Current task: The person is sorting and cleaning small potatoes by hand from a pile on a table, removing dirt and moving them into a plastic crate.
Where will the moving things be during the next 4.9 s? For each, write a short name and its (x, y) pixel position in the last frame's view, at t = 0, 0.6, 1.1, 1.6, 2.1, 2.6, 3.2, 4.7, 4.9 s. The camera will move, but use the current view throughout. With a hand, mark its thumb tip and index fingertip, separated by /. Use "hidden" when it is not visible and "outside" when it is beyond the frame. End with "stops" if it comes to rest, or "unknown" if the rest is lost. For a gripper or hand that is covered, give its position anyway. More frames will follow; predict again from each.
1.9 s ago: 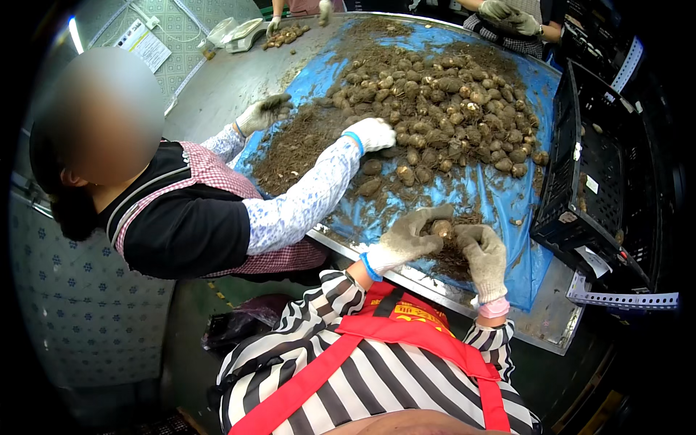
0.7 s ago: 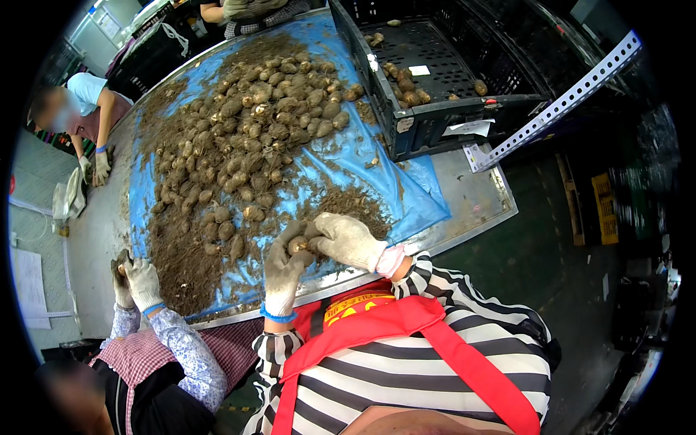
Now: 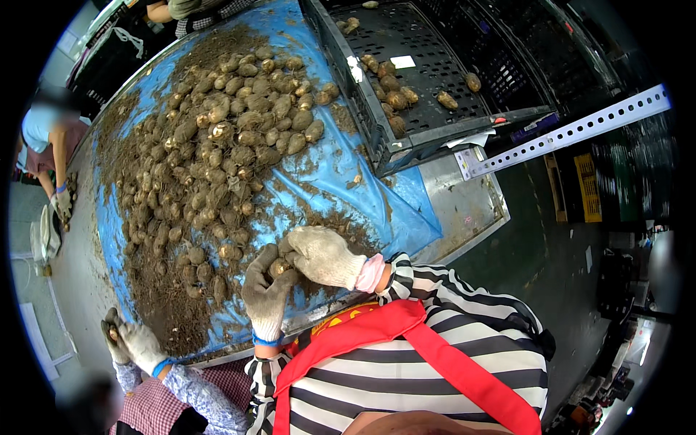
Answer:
small brown potato: (280, 268) (280, 260) (274, 261) (273, 278) (281, 274) (282, 273) (292, 278) (299, 265) (303, 268)
left hand: (291, 269)/(267, 250) (292, 260)/(262, 236) (271, 277)/(264, 238) (284, 291)/(262, 253) (295, 290)/(264, 251) (307, 285)/(250, 241) (313, 279)/(255, 242) (272, 279)/(305, 252) (276, 277)/(304, 251)
right hand: (290, 256)/(286, 248) (284, 248)/(281, 245) (305, 244)/(297, 238) (294, 273)/(282, 267) (302, 273)/(287, 260) (302, 254)/(288, 250) (298, 276)/(283, 263) (324, 238)/(308, 221) (317, 275)/(296, 261)

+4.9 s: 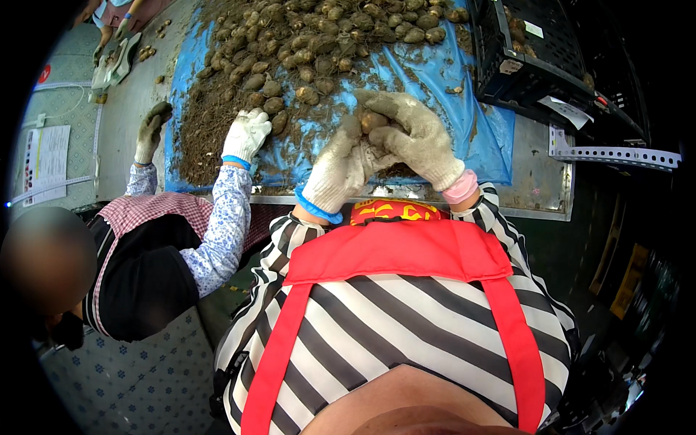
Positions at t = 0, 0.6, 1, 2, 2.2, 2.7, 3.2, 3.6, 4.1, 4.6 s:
small brown potato: (372, 121) (386, 130) (375, 118) (375, 119) (338, 99) hidden hidden hidden hidden hidden
small brown potato with pale tip: (308, 96) (308, 96) (308, 96) (308, 96) (308, 96) (308, 96) (308, 96) (308, 96) (308, 96) (294, 97)
left hand: (340, 119)/(379, 113) (373, 136)/(392, 117) (379, 137)/(361, 95) (372, 130)/(371, 98) (334, 100)/(342, 84) (190, 41)/(197, 29) (296, 101)/(308, 93) (310, 120)/(324, 113) (306, 125)/(324, 123) (301, 131)/(313, 124)
right hand: (383, 130)/(371, 105) (400, 104)/(383, 97) (410, 113)/(406, 109) (385, 142)/(389, 142) (383, 148)/(377, 155) (391, 137)/(377, 134) (388, 143)/(383, 149) (399, 104)/(394, 97) (370, 57)/(366, 36) (293, 102)/(291, 84)

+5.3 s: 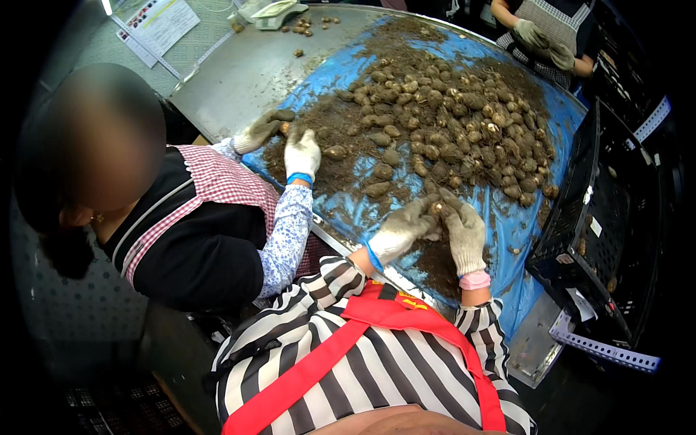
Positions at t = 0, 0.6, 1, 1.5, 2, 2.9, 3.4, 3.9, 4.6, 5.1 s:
small brown potato with pale tip: (437, 210) (448, 211) (457, 230) (464, 228) (448, 227) (458, 235) (459, 238) (454, 243) (463, 231) (460, 240)
left hand: (434, 220)/(437, 197) (445, 217)/(455, 201) (448, 226)/(455, 219) (466, 245)/(461, 200) (454, 239)/(456, 200) (454, 252)/(468, 192) (453, 253)/(473, 193) (446, 257)/(471, 206) (452, 255)/(466, 210) (445, 227)/(460, 214)
right hand: (446, 210)/(444, 196) (462, 242)/(466, 233) (464, 232)/(463, 223) (478, 228)/(474, 222) (473, 235)/(477, 214) (467, 239)/(469, 222) (460, 237)/(463, 221) (463, 236)/(462, 238) (475, 231)/(472, 229) (443, 253)/(460, 217)

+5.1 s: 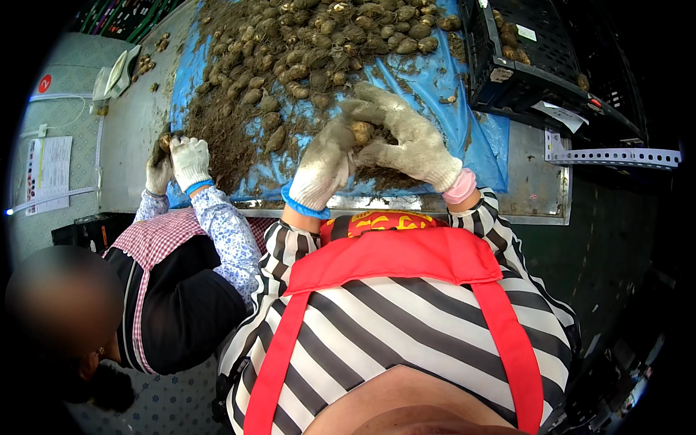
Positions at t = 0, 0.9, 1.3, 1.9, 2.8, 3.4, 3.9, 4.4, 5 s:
small brown potato with pale tip: (360, 133) (364, 123) (364, 133) (376, 141) (373, 135) (359, 134) (326, 149) hidden hidden
left hand: (337, 131)/(357, 106) (332, 119)/(369, 108) (337, 121)/(373, 115) (368, 137)/(377, 104) (378, 149)/(361, 95) (355, 156)/(341, 119) (335, 161)/(303, 130) (192, 107)/(187, 96) (311, 163)/(313, 155)
right hand: (359, 155)/(351, 110) (405, 99)/(401, 95) (376, 135)/(369, 106) (386, 127)/(376, 108) (409, 105)/(406, 103) (357, 120)/(355, 124) (337, 135)/(336, 138) (402, 148)/(394, 140) (419, 153)/(420, 139)

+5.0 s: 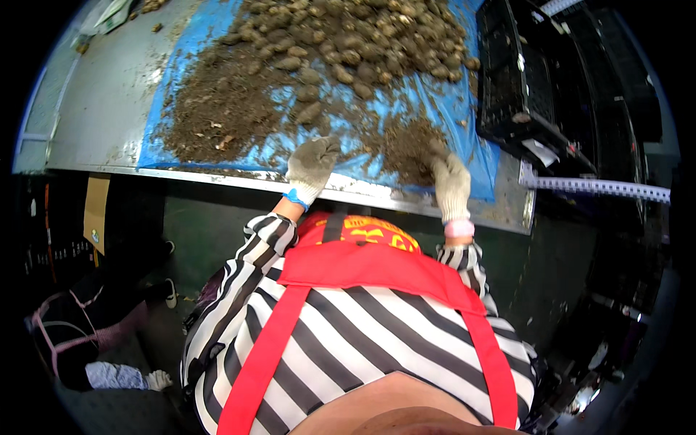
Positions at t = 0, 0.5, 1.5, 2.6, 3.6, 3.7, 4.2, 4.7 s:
knobbly potato with orange patches: hidden hidden hidden hidden hidden hidden (396, 28) (412, 69)
left hand: (332, 146)/(333, 139) (323, 149)/(322, 140) (328, 147)/(313, 128) (328, 151)/(317, 132) (320, 158)/(314, 137) (316, 158)/(311, 138) (335, 140)/(340, 118) (359, 123)/(350, 104)
right hand: (435, 159)/(434, 148) (465, 155)/(470, 139) (452, 161)/(455, 138) (452, 165)/(458, 143) (456, 118)/(461, 98) (449, 94)/(452, 77) (398, 29)/(405, 21) (426, 56)/(425, 51)

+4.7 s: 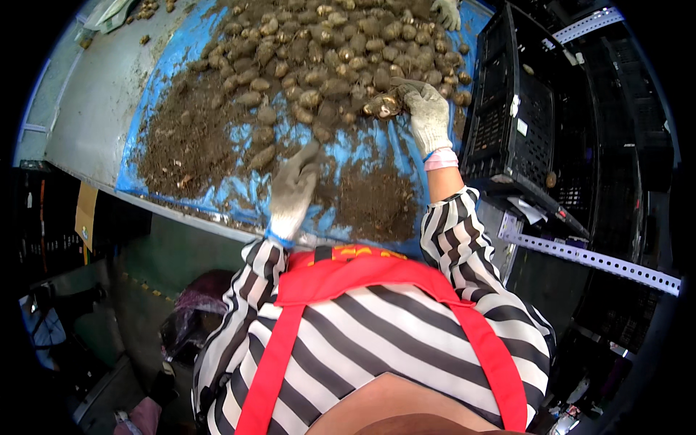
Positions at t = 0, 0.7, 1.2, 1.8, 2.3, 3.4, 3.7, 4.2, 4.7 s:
knobbly potato with orange patches: (384, 105) (352, 175) (350, 176) (344, 183) (342, 182) (338, 185) (344, 189) (342, 198) (343, 210)
left hand: (309, 172)/(304, 148) (319, 179)/(319, 161) (340, 188)/(336, 159) (342, 197)/(346, 164) (345, 202)/(331, 150) (340, 207)/(327, 142) (343, 213)/(331, 152) (338, 224)/(333, 160) (339, 235)/(324, 169)
right hand: (401, 91)/(403, 84) (359, 164)/(363, 140) (365, 166)/(358, 156) (358, 173)/(348, 161) (358, 178)/(349, 155) (360, 175)/(351, 154) (378, 160)/(368, 153) (377, 178)/(375, 167) (364, 180)/(353, 172)

